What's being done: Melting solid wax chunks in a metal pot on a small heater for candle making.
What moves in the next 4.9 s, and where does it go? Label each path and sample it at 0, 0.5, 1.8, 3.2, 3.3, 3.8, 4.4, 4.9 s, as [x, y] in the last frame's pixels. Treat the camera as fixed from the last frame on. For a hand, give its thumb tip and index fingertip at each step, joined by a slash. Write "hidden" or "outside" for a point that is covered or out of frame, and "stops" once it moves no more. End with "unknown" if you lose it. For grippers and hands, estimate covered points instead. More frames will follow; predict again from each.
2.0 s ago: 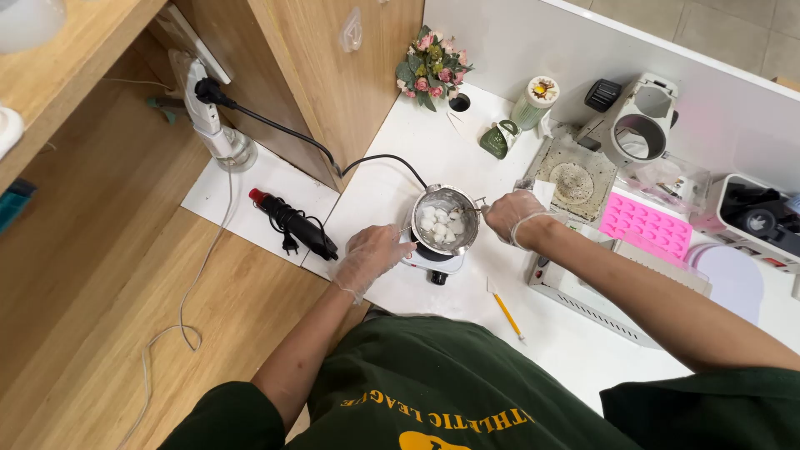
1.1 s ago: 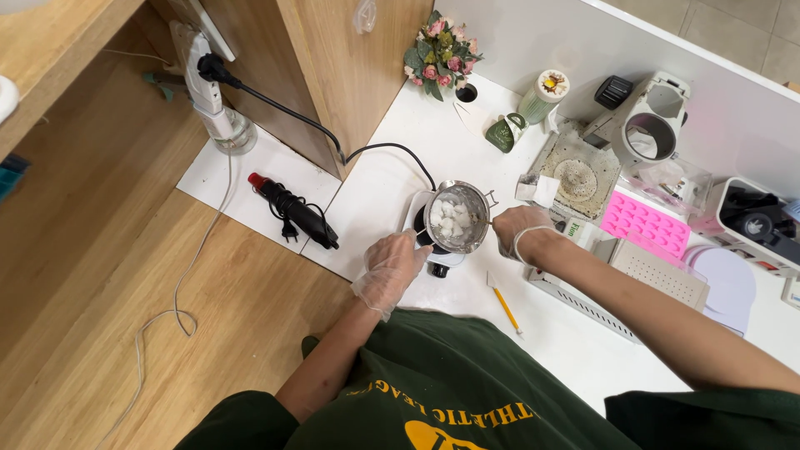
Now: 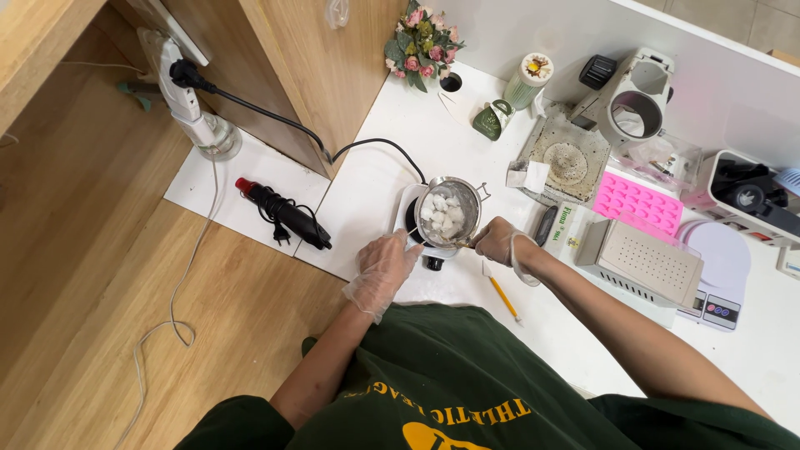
small gold stirring spoon: [466, 243] [452, 243] hidden hidden hidden [436, 223] [460, 183] [433, 182]
left hand: [420, 249]/[402, 247] [420, 249]/[403, 245] [417, 250]/[395, 255] [416, 246]/[398, 249] [418, 243]/[400, 251] [415, 244]/[396, 247] [407, 235]/[391, 230] [403, 237]/[383, 234]
right hand: [481, 248]/[471, 246] [462, 248]/[452, 247] [435, 244]/[433, 245] [427, 226]/[426, 222] [423, 227]/[420, 223] [440, 227]/[437, 221] [477, 183]/[458, 180] [446, 178]/[436, 174]

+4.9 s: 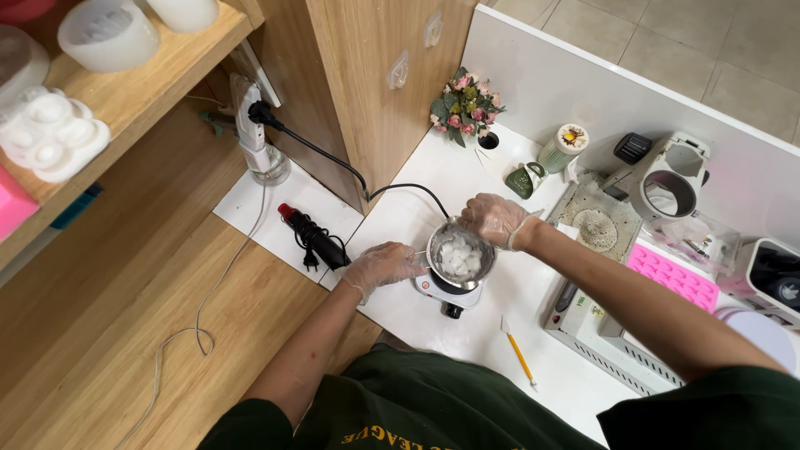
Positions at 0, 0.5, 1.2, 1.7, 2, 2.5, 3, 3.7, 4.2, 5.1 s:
small gold stirring spoon: [460, 226] [482, 231] [472, 232] [481, 248] [479, 264] [487, 251] [481, 248] [480, 258] stops
left hand: [426, 273]/[407, 268] [425, 274]/[404, 272] [425, 274]/[407, 266] [428, 277]/[406, 274] [428, 276]/[407, 274] [431, 276]/[411, 281] [434, 279]/[414, 276] [433, 285]/[413, 275] [430, 287]/[414, 286] [432, 286]/[416, 287]
right hand: [473, 224]/[464, 219] [495, 231]/[495, 225] [490, 227]/[474, 227] [509, 250]/[493, 248] [503, 266]/[488, 263] [504, 256]/[500, 252] [504, 260]/[500, 256] [501, 268]/[497, 267] [503, 269]/[498, 266] [487, 272]/[488, 263]

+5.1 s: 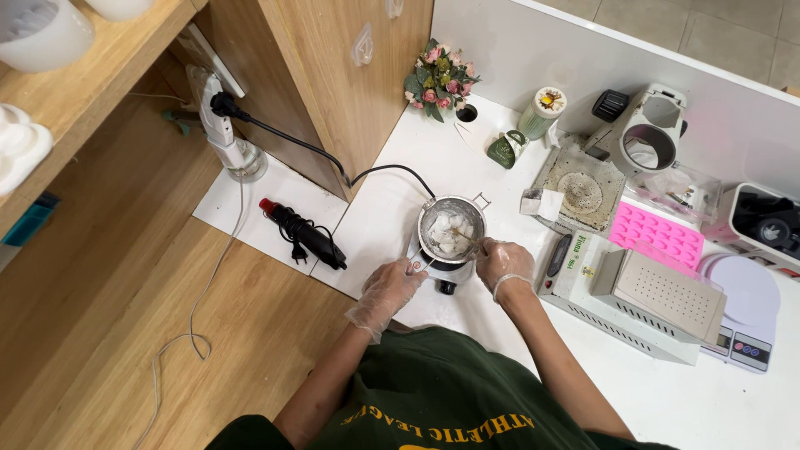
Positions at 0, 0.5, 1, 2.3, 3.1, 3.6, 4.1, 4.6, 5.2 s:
small gold stirring spoon: [472, 239] [473, 240] [473, 239] [467, 222] [464, 224] [474, 210] [475, 220] stops
right hand: [479, 253]/[480, 243] [486, 252]/[480, 245] [487, 248]/[483, 247] [477, 221]/[471, 220] [472, 214]/[466, 213] [485, 209]/[479, 207] [490, 226]/[492, 224] [485, 235]/[490, 232] [484, 233]/[475, 225]

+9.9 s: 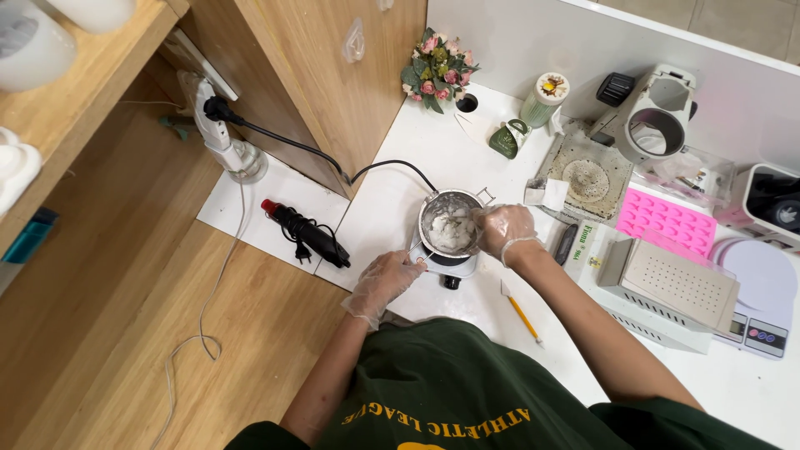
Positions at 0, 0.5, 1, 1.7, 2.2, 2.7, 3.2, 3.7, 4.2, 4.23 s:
small gold stirring spoon: [470, 217] [462, 222] [463, 233] [469, 239] [473, 236] [473, 233] [476, 231] [479, 228] stops
right hand: [482, 233]/[472, 217] [481, 229]/[468, 214] [480, 242]/[475, 235] [486, 235]/[478, 232] [493, 232]/[482, 230] [486, 223]/[476, 222] [492, 229]/[483, 226] [498, 225]/[485, 221] stops

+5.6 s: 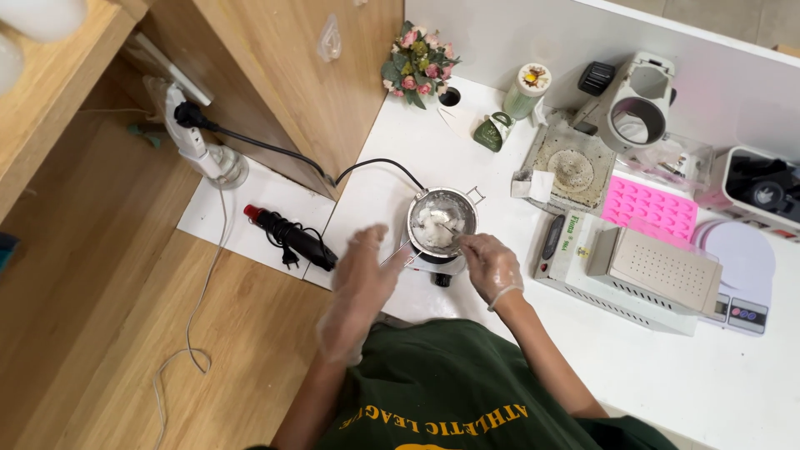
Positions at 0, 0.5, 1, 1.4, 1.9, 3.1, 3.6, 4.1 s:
right hand: [463, 245]/[458, 239] [463, 233]/[460, 229] [464, 232]/[461, 228] [456, 238]/[455, 234] [454, 242]/[452, 239] [464, 227]/[459, 226] [456, 232]/[451, 231] [462, 228]/[460, 230]

